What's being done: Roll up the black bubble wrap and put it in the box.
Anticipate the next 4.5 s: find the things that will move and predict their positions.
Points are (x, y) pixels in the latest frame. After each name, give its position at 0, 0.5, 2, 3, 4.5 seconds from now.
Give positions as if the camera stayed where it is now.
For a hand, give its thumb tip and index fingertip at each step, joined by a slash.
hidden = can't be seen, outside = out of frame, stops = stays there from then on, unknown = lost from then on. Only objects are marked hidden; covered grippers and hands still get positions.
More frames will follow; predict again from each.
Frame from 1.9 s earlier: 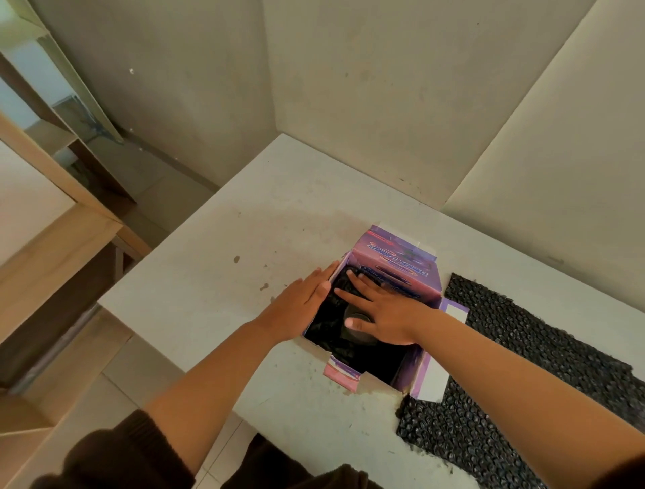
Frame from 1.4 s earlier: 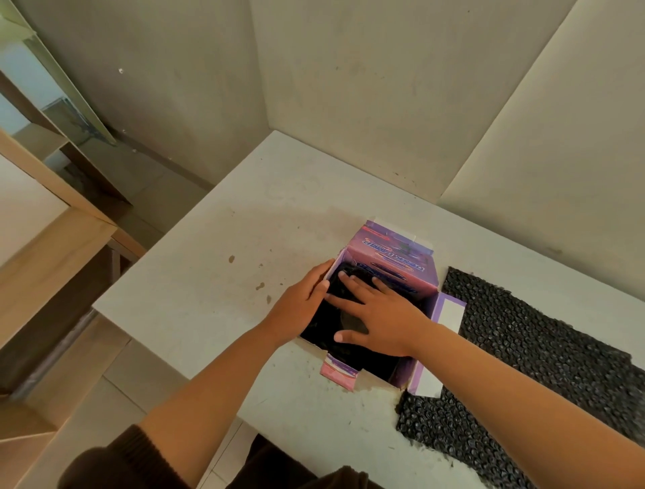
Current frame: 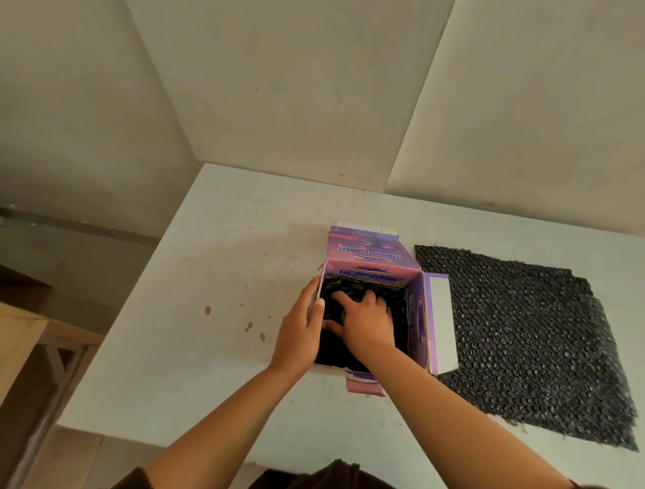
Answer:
black bubble wrap sheet: (519, 338) (519, 338) (580, 353) (589, 354) (574, 324)
left hand: (322, 298)/(317, 273) (323, 297)/(318, 272) (530, 421)/(530, 381) (505, 359)/(516, 346) (492, 325)/(493, 313)
right hand: (325, 318)/(337, 295) (325, 315)/(330, 276) (564, 436)/(552, 400) (571, 371)/(576, 348) (560, 340)/(569, 331)

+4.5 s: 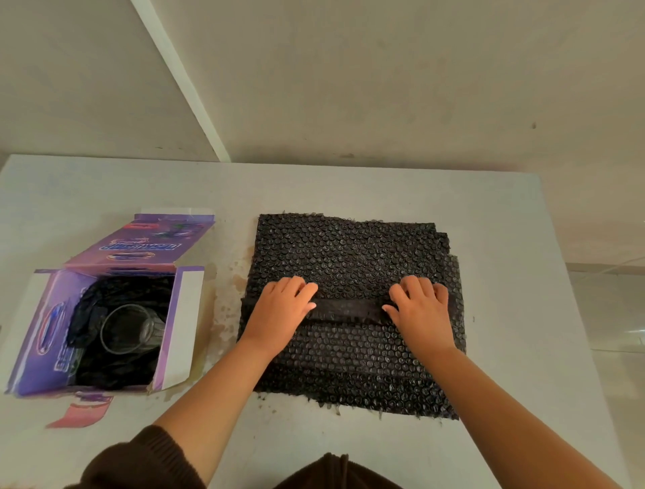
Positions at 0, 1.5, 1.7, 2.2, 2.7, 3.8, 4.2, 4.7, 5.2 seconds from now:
black bubble wrap sheet: (348, 305) (347, 251) (348, 238) (341, 217) (340, 206) (230, 237) outside outside outside
left hand: (309, 305)/(310, 292) (325, 258)/(324, 238) (321, 240)/(321, 223) (322, 225)/(320, 201) (321, 213)/(322, 192) (231, 237)/(230, 225) (39, 196)/(53, 182) outside outside
right hand: (390, 310)/(399, 299) (382, 249)/(389, 246) (381, 239)/(388, 228) (365, 210)/(374, 206) (371, 212)/(367, 199) (260, 229)/(253, 220) (88, 221)/(68, 191) outside outside

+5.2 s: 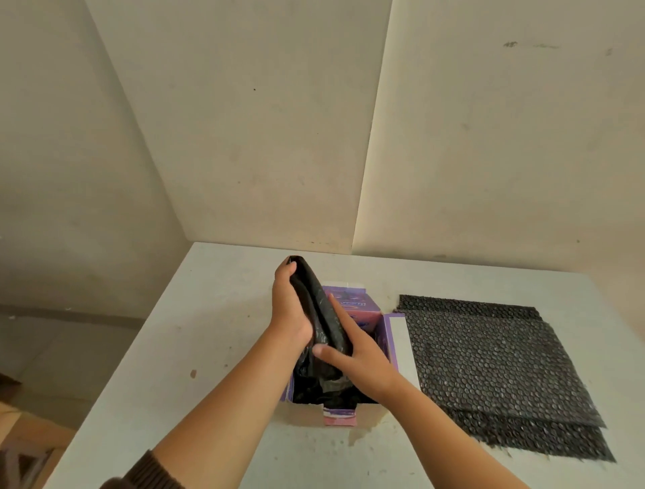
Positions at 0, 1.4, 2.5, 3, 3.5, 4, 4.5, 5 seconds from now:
black bubble wrap sheet: (321, 323) (334, 374) (328, 392) (334, 398) (345, 392) (340, 399) (345, 395) (337, 393)
left hand: (298, 266)/(311, 270) (315, 382)/(329, 341) (304, 374)/(284, 337) (284, 353)/(289, 346) (298, 353)/(294, 342) (295, 355)/(288, 341) (292, 356)/(287, 341) (296, 353)/(292, 339)
right hand: (311, 346)/(323, 295) (372, 379)/(350, 376) (349, 392)/(321, 373) (347, 408)/(300, 400) (356, 400)/(311, 398) (353, 413)/(306, 410) (364, 401)/(314, 409) (337, 384)/(301, 338)

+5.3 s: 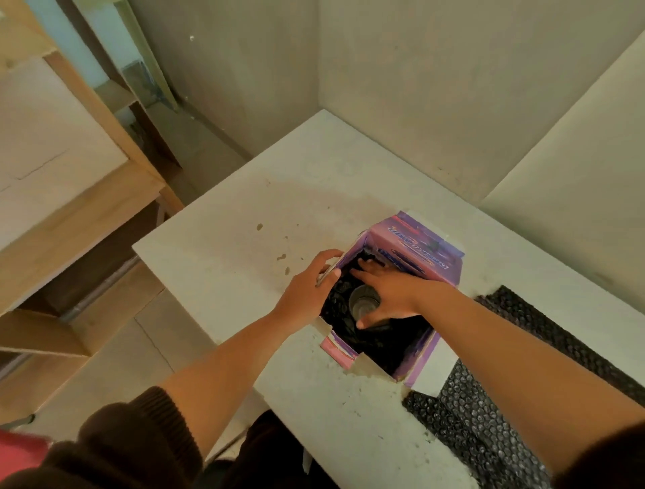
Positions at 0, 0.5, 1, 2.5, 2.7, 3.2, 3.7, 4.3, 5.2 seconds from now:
dark gray-black bubble wrap sheet: (489, 413) (489, 413) (489, 413) (569, 418) (582, 420) (578, 393) (583, 379) (583, 365) (638, 358)
left hand: (338, 267)/(344, 251) (404, 274)/(420, 263) (543, 472)/(566, 465) (519, 409)/(521, 402) (553, 425)/(546, 395) (549, 381)/(557, 354) (538, 375)/(538, 348) (536, 327)/(527, 315) (624, 338)/(625, 323)
right hand: (357, 324)/(350, 265) (437, 314)/(433, 292) outside (592, 483)/(595, 465) (614, 450)/(610, 446) (603, 431)/(613, 418) (626, 393)/(627, 393) (623, 401)/(630, 401) (644, 385)/outside

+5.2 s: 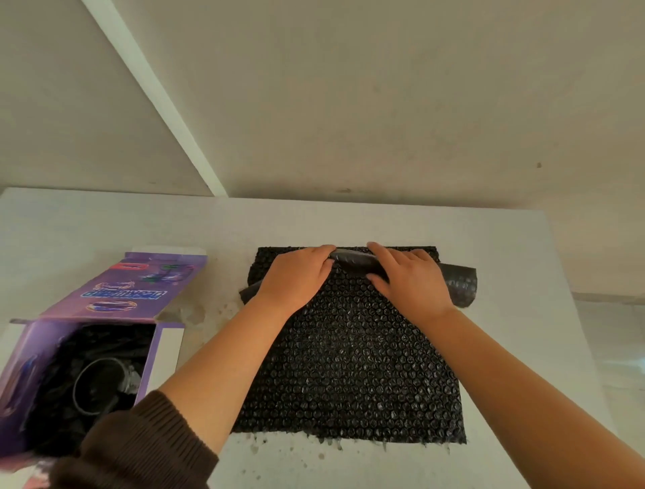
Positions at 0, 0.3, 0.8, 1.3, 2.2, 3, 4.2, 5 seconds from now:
dark gray-black bubble wrap sheet: (353, 261) (357, 263) (262, 370) (124, 456) outside (45, 418) (83, 407) (99, 406)
left hand: (331, 254)/(335, 237) (337, 275)/(341, 248) (237, 287)/(260, 282) (99, 332)/(154, 330) (8, 336)/(73, 326) (77, 440)/(81, 408) (100, 425)/(122, 419) (127, 438)/(146, 338)
right hand: (374, 276)/(376, 251) (388, 254)/(379, 242) (277, 333)/(274, 275) (146, 390)/(145, 318) (45, 394)/(52, 336) (58, 360)/(114, 312) (97, 405)/(106, 340) (111, 400)/(128, 348)

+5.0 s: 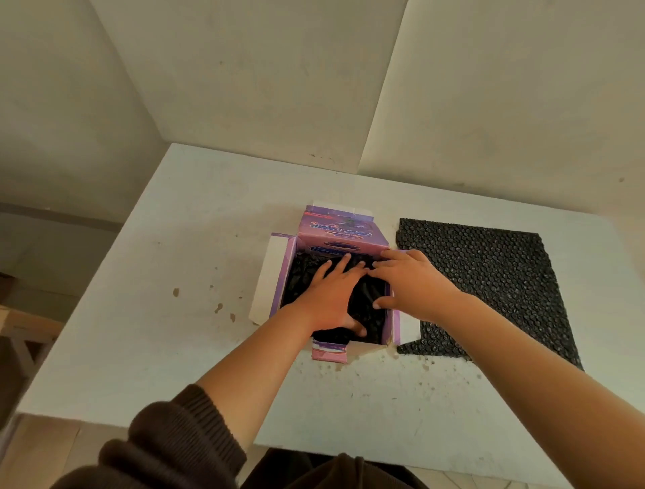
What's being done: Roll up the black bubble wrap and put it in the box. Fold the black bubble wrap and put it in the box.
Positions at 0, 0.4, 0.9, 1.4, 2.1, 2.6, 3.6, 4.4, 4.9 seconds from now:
left hand: (369, 332)/(370, 263) (366, 329)/(373, 267) (372, 334)/(383, 276) (362, 330)/(380, 273) (378, 310)/(378, 265) (358, 341)/(373, 282) (355, 292)/(345, 261) (497, 360)/(490, 331) (494, 351)/(491, 330)
right hand: (368, 299)/(364, 267) (384, 315)/(391, 272) (386, 313)/(393, 275) (387, 313)/(394, 276) (388, 314)/(394, 276) (386, 312)/(393, 275) (389, 310)/(393, 274) (530, 361)/(520, 334) (523, 384)/(521, 353)

